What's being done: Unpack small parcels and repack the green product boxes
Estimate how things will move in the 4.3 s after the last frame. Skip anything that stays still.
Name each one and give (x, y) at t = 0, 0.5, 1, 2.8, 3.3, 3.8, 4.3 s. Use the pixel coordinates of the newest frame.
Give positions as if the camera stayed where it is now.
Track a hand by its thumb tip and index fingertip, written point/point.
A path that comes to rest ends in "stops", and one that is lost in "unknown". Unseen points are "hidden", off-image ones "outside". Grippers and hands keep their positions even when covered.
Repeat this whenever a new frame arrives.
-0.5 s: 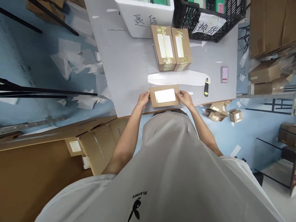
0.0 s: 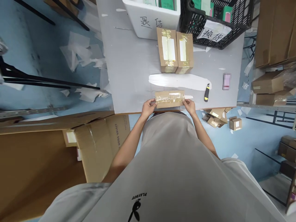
left hand: (157, 102)/(156, 99) (156, 96)/(156, 94) (156, 109)/(157, 106) (157, 89)/(157, 92) (157, 93)/(155, 94) (159, 97)/(157, 95) (160, 97)/(154, 94)
right hand: (181, 97)/(182, 101) (179, 94)/(179, 95) (184, 108)/(180, 106) (183, 87)/(181, 95) (185, 91)/(181, 93) (184, 94)/(182, 94) (204, 94)/(208, 89)

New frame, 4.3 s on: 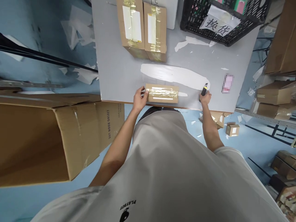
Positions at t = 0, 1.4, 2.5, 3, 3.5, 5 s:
small taped cardboard parcel: (162, 94) (161, 95) (159, 95) (163, 94) hidden (158, 88)
black and yellow utility knife: (204, 91) (156, 95) (156, 94) (182, 96) (185, 96) (170, 88)
left hand: (149, 91)/(145, 87) (155, 101)/(157, 89) (156, 100)/(157, 89) (153, 98)/(154, 88) unknown
right hand: (201, 95)/(207, 91) (157, 97)/(162, 96) (157, 95)/(160, 94) (184, 98)/(187, 97) (185, 98)/(185, 97) (164, 84)/(170, 90)

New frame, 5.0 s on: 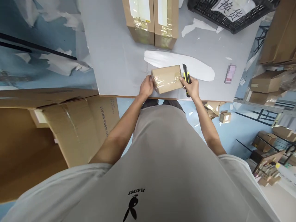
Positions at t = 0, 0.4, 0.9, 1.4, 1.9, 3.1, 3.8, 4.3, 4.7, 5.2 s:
small taped cardboard parcel: (166, 79) (166, 81) (167, 81) (166, 81) (166, 81) (165, 85) stops
black and yellow utility knife: (186, 79) (184, 81) (161, 90) (162, 89) (162, 92) (184, 85) (184, 91) (179, 96) (179, 97) (179, 92)
left hand: (155, 79)/(155, 76) (155, 72)/(152, 72) (157, 78)/(152, 75) (154, 77)/(152, 76) (152, 74)/(153, 73) (159, 89)/(155, 75) (164, 85)/(165, 72) (175, 94)/(179, 90) (173, 101)/(180, 89) (175, 100)/(180, 90)
right hand: (178, 74)/(181, 80) (181, 82)/(181, 84) (160, 94)/(159, 94) (160, 92)/(161, 94) (160, 94)/(159, 94) (179, 86)/(180, 88) (181, 90)/(179, 92) (177, 97)/(179, 91) stops

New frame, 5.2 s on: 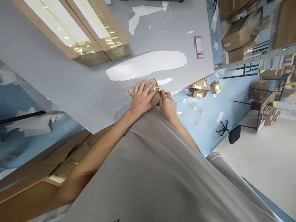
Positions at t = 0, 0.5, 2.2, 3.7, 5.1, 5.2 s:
black and yellow utility knife: (160, 92) (163, 97) (165, 85) (145, 93) (168, 85) (172, 83)
left hand: (161, 101)/(160, 89) (160, 100)/(160, 91) (131, 101)/(131, 91) (140, 98)/(133, 87) (135, 92)/(122, 91) (134, 92)/(121, 93)
right hand: (162, 98)/(160, 90) (165, 101)/(163, 96) (163, 87)/(165, 91) (151, 95)/(141, 91) (172, 85)/(167, 84) (172, 84)/(170, 85)

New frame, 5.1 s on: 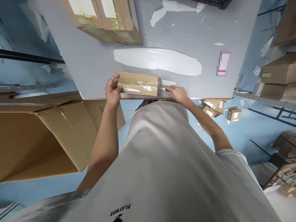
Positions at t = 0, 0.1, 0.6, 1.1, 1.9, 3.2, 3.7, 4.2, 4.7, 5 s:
small taped cardboard parcel: (139, 84) (138, 83) (134, 81) (147, 74) (158, 78) (158, 76) (159, 79) (159, 78) (161, 78) (158, 78)
black and yellow utility knife: (166, 90) (172, 90) (163, 83) (175, 81) (166, 85) (148, 88) (148, 91) (153, 97) (181, 81) (178, 84)
left hand: (123, 82)/(119, 76) (122, 81)/(117, 77) (113, 73)/(111, 75) (129, 74)/(125, 70) (146, 75)/(145, 73) (147, 74)/(143, 71) (148, 77)/(145, 74) (145, 73)/(143, 72) (153, 77)/(154, 69) (169, 92)/(171, 78)
right hand: (169, 92)/(166, 89) (171, 91)/(170, 91) (154, 85)/(158, 85) (165, 77)/(170, 79) (163, 87)/(168, 80) (149, 91)/(153, 82) (151, 95)/(154, 90) (154, 101)/(156, 94) (175, 80)/(177, 80) (174, 83)/(174, 84)

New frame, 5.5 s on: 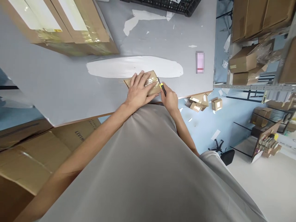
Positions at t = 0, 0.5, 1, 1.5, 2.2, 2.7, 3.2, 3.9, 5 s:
small taped cardboard parcel: (145, 84) (145, 85) (146, 85) (148, 86) (131, 92) (134, 87) (140, 83) (138, 83) (138, 85)
black and yellow utility knife: (162, 87) (161, 86) (164, 94) (176, 79) (181, 77) stops
left hand: (159, 96)/(159, 82) (160, 97)/(160, 82) (159, 95)/(157, 83) (151, 92)/(144, 80) (115, 99)/(109, 93) (118, 89)/(117, 90) unknown
right hand: (159, 89)/(160, 82) (159, 89)/(162, 85) (164, 96)/(165, 92) (175, 82)/(177, 76) (150, 81)/(150, 84) (154, 85)/(153, 84) (158, 79)/(157, 79) (155, 80)/(157, 70) (151, 83)/(149, 68)

